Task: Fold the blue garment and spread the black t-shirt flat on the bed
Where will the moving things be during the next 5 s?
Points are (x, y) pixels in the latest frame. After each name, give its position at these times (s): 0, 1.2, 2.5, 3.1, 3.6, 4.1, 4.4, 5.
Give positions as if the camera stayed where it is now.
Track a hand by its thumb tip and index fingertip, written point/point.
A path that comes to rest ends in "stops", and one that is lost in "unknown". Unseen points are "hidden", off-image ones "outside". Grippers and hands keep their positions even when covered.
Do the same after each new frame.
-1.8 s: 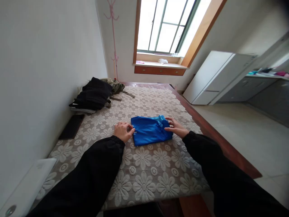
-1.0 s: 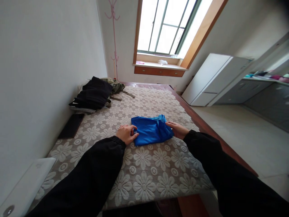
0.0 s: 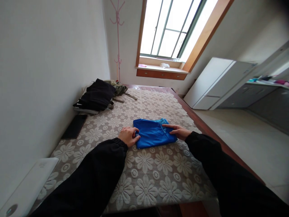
blue garment: (154, 133) hidden (188, 127) stops
black t-shirt with chest logo: (97, 95) (97, 95) (127, 104) (140, 154) (151, 150) (140, 149) stops
left hand: (139, 137)/(139, 133) (137, 135)/(138, 133) (144, 97)/(142, 95) (116, 137)/(124, 129) (112, 135)/(118, 134) (104, 191)/(112, 177) (96, 186)/(97, 185) (79, 189)/(93, 173)

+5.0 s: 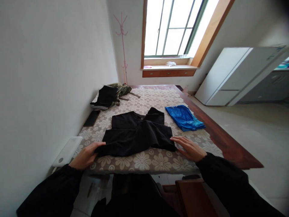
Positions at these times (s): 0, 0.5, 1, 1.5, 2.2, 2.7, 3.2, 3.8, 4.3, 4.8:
black t-shirt with chest logo: (139, 133) (139, 134) (141, 154) (141, 148) (140, 145) (140, 144) stops
left hand: (96, 153)/(105, 145) (86, 143)/(88, 141) (103, 142)/(104, 145) (114, 118)/(112, 120) (109, 118)/(106, 119) (107, 145)/(104, 147) (99, 149)/(95, 150) (111, 144)/(108, 141) (113, 128)/(112, 131) (95, 130)/(92, 130)
right hand: (177, 149)/(170, 143) (208, 135)/(201, 133) (189, 141)/(185, 145) (162, 118)/(164, 119) (167, 118)/(170, 113) (176, 140)/(175, 133) (183, 147)/(183, 142) (168, 142)/(169, 138) (168, 129)/(165, 124) (185, 127)/(186, 125)

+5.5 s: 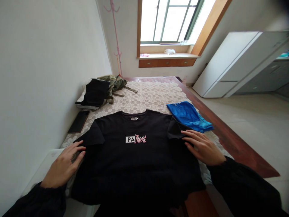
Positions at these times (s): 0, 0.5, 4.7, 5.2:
left hand: (85, 153)/(85, 151) (84, 157)/(87, 151) (83, 147)/(84, 142) (79, 146)/(83, 139)

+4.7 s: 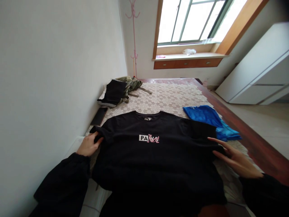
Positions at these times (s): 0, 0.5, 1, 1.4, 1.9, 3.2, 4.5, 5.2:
left hand: (103, 138)/(103, 135) (100, 137)/(102, 132) (101, 130)/(101, 129) (96, 146)/(89, 132) (105, 127)/(106, 123) (125, 117)/(121, 115) unknown

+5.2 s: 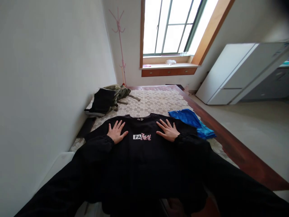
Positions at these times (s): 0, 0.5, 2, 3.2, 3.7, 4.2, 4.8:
black t-shirt with chest logo: (144, 156) (143, 155) (144, 155) (143, 173) (144, 173) (144, 173) (145, 157)
left hand: (127, 132)/(126, 123) (124, 115)/(124, 115) (102, 177)/(104, 163) outside unknown
right hand: (157, 132)/(157, 123) (154, 115)/(155, 114) (204, 184)/(199, 172) outside/(202, 213) unknown

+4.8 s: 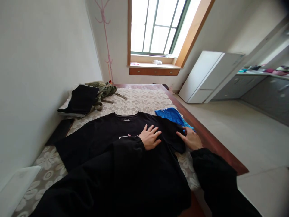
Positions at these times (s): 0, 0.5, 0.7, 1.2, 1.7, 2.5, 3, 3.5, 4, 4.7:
left hand: (161, 143)/(162, 134) (155, 127)/(157, 125) (143, 116)/(148, 117) (150, 127)/(152, 121) (152, 130)/(155, 124) (158, 139)/(157, 128) (158, 139)/(158, 128) (159, 139)/(157, 128) (159, 139)/(158, 128) (148, 134)/(149, 127)
right hand: (177, 131)/(182, 131) (175, 124)/(171, 118) (167, 139)/(166, 135) (176, 151)/(170, 143) (174, 151)/(169, 149) (171, 154)/(167, 148) (175, 150)/(176, 152) (180, 153)/(176, 147) (180, 158)/(166, 152) (154, 129)/(155, 121)

